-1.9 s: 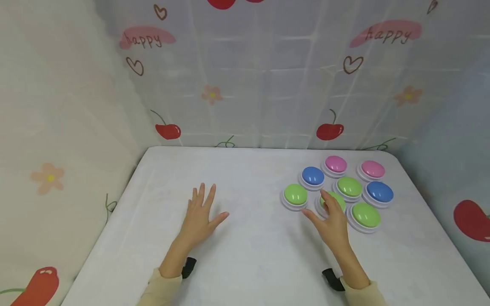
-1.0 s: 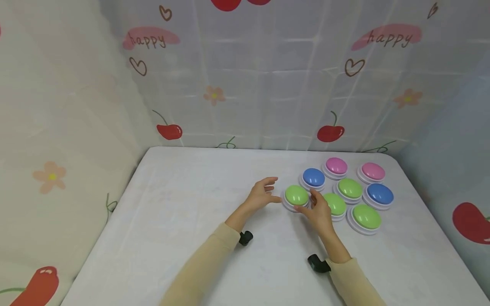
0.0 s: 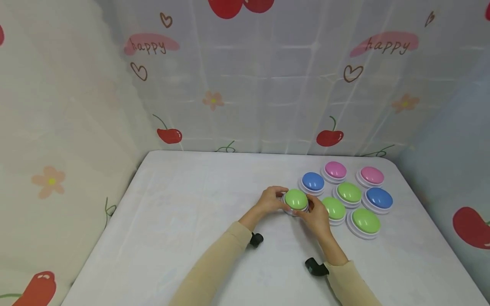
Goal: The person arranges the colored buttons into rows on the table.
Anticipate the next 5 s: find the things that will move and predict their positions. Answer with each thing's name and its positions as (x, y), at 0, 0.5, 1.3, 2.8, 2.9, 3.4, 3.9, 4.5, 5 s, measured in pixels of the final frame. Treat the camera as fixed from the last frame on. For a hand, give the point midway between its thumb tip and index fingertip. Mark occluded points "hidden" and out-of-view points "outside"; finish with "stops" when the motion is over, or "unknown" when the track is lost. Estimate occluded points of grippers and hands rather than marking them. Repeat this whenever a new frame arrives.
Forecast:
green push button with white base: (296, 201) (296, 201) (278, 194) (209, 179) (207, 180) (199, 183) stops
left hand: (292, 199) (293, 200) (275, 194) (206, 179) (203, 180) (195, 184) (194, 187) (193, 186) (204, 185)
right hand: (303, 203) (303, 203) (285, 195) (216, 179) (213, 179) (206, 183) (206, 186) (207, 186) (237, 189)

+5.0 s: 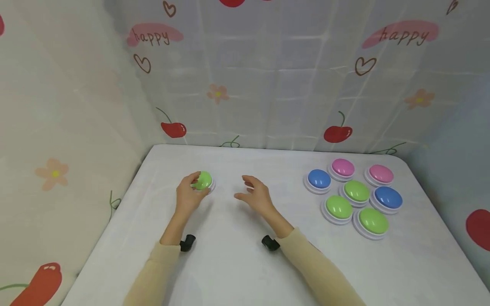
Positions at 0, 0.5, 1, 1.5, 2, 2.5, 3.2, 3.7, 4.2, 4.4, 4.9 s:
green push button with white base: (338, 208) (338, 208) (338, 208) (338, 208) (339, 208) (339, 207) (329, 206) (317, 201) (293, 190) (281, 185) (252, 176)
left hand: (207, 181) (253, 198) (290, 203) (318, 198) (331, 202) (334, 205) (326, 204) (313, 200) (288, 189) (276, 185) (248, 178)
right hand: (241, 185) (308, 212) (352, 217) (348, 214) stops

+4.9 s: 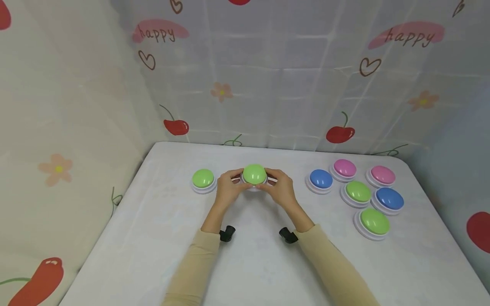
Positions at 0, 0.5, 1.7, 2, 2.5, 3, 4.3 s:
green push button with white base: (254, 175) (238, 177) (233, 181) stops
left hand: (251, 177) (234, 179) (230, 185) (229, 185) (245, 178) (290, 184) (299, 189)
right hand: (263, 177) (246, 177) (241, 182) (242, 181) (267, 179) (323, 176) (328, 181)

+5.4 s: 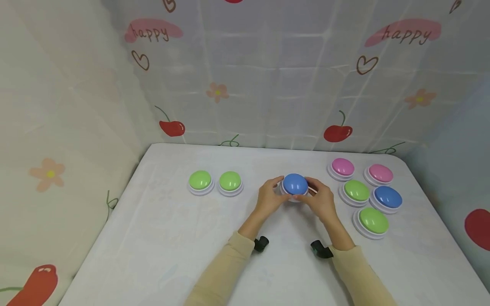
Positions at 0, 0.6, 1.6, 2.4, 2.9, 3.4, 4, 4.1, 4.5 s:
blue push button with white base: (295, 185) (270, 181) (261, 183) stops
left hand: (289, 185) (266, 183) (258, 185) (257, 185) (257, 185) (264, 178) (317, 207) (319, 209) (322, 212)
right hand: (302, 187) (277, 182) (268, 184) (268, 184) (268, 183) (284, 185) (372, 206) (383, 212) (385, 221)

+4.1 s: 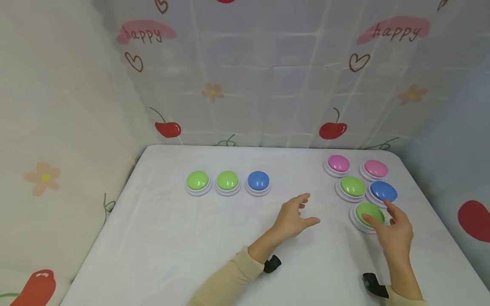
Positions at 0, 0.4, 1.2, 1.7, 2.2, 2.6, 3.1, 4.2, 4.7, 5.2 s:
green push button with white base: (369, 216) (369, 216) (369, 215) (333, 201) (309, 190) (297, 183) (292, 182) stops
left hand: (316, 206) (319, 209) (318, 208) (320, 198) (306, 190) (295, 185) (289, 184) (287, 182) (286, 194) (275, 195)
right hand: (378, 207) (381, 216) (376, 215) (340, 201) (317, 191) (305, 183) (298, 183) (298, 183) (340, 184) (362, 192)

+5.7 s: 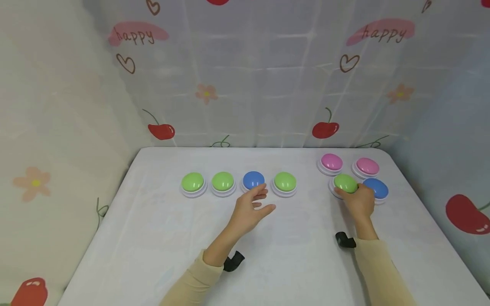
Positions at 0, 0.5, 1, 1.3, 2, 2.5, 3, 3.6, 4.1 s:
green push button with white base: (345, 184) (344, 185) (339, 186) (326, 194) (271, 215) (233, 213) (198, 215) (186, 217) (186, 216)
left hand: (272, 195) (274, 196) (275, 198) (280, 201) (266, 215) (229, 213) (194, 214) (181, 217) (182, 217)
right hand: (348, 189) (349, 188) (345, 188) (333, 195) (276, 216) (238, 214) (205, 214) (193, 216) (194, 216)

